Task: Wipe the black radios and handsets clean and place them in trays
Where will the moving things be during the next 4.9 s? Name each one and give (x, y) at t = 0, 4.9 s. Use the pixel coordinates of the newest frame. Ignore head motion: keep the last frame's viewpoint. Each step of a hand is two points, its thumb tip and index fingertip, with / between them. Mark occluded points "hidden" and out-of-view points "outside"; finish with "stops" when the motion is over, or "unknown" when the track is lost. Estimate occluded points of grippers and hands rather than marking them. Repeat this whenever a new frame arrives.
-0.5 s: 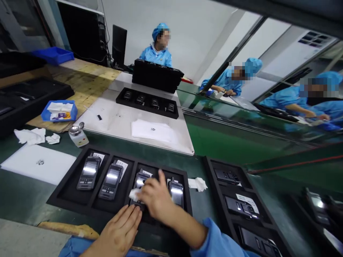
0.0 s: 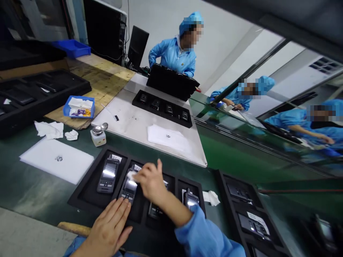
black foam four-slot tray: (140, 196) (156, 178)
left hand: (130, 223)/(133, 207) (132, 192)/(127, 180)

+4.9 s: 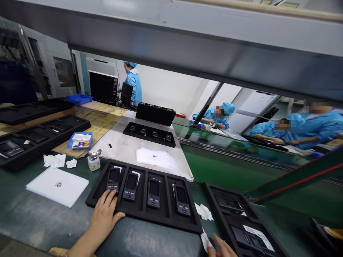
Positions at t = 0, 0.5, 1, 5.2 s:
left hand: (122, 210)/(118, 199) (118, 203)/(118, 194) (116, 191)/(111, 179) (73, 187)/(71, 190)

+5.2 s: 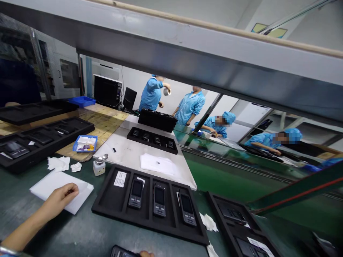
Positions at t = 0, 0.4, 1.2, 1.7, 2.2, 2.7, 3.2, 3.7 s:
translucent white plastic sleeve: (61, 190) (88, 223) (92, 241) (96, 240) stops
left hand: (80, 192)/(77, 195) (106, 233)/(103, 242) (124, 245)/(123, 254) (126, 244)/(126, 253) (123, 245)/(124, 252) (125, 247)/(126, 254) (126, 249)/(126, 256) (121, 247)/(129, 233)

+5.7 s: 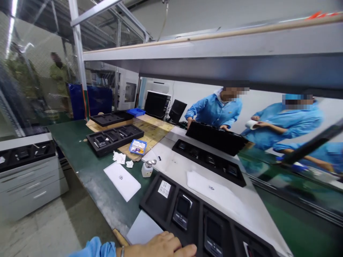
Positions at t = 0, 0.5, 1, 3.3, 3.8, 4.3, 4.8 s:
black radio handset: hidden (173, 249) outside (163, 191) stops
black radio handset: (182, 211) (182, 211) (182, 211) (182, 211) (188, 207) (194, 227) outside
left hand: outside/(193, 246) (177, 255)/(176, 216) outside/(183, 226) (191, 205)/(185, 184) (197, 212)/(190, 187) (199, 237)/(205, 201) outside/(207, 252)

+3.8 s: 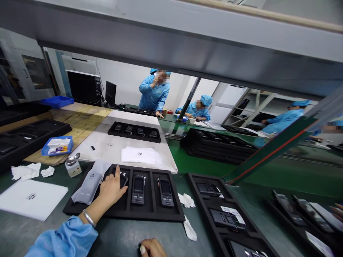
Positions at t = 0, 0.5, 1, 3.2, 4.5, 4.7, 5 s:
small white cleaning wipe: (189, 228) (189, 228) (189, 228) (190, 226) (98, 238) (108, 220) (98, 250)
black radio handset: (121, 183) (119, 198) (113, 251) hidden (107, 246) (105, 253) (104, 243)
left hand: (124, 184)/(117, 166) (117, 206)/(117, 175) outside/(116, 217) unknown

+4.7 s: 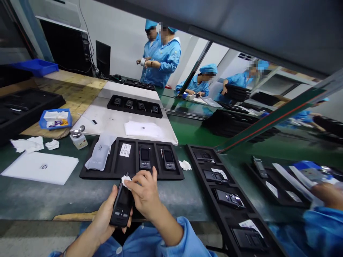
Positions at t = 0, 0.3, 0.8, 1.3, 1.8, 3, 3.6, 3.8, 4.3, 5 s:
small white cleaning wipe: (126, 181) (122, 201) (118, 189) (109, 212) (119, 199) (160, 185) (164, 189) stops
black radio handset: (123, 203) (120, 197) (119, 200) (117, 200) (115, 198) (114, 193) (122, 202) (116, 196) (105, 225) hidden
left hand: (118, 186)/(130, 203) (116, 183)/(125, 198) (116, 185)/(125, 200) (115, 186)/(123, 198) (110, 185)/(123, 198) (112, 202)/(114, 185) (120, 217)/(112, 182) (116, 203)/(110, 178) (111, 203)/(117, 216) (64, 170)/(62, 173)
right hand: (133, 185)/(124, 182) (129, 206)/(119, 200) (125, 201)/(116, 197) (119, 206)/(110, 201) (130, 200)/(120, 197) (168, 191)/(158, 186) (143, 203)/(142, 184) (139, 205)/(141, 185) (118, 231)/(114, 200) unknown

